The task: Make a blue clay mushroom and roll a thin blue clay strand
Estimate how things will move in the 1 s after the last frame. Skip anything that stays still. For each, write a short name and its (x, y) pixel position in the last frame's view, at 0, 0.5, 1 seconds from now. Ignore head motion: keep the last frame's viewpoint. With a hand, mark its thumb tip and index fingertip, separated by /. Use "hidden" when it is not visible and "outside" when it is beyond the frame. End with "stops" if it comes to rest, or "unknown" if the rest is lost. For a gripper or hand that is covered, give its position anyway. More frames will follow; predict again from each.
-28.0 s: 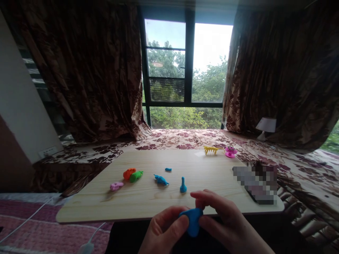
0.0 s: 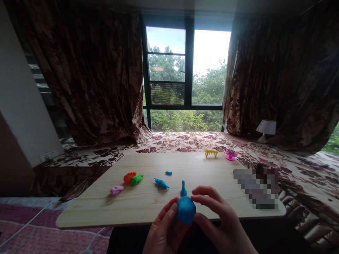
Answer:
blue clay mushroom cap: (186, 210) (187, 207) (194, 206)
left hand: (181, 208)/(176, 198) (182, 210)/(179, 197) (174, 206)/(186, 194)
right hand: (199, 216)/(193, 200) (194, 209)/(189, 195) (200, 205)/(193, 195)

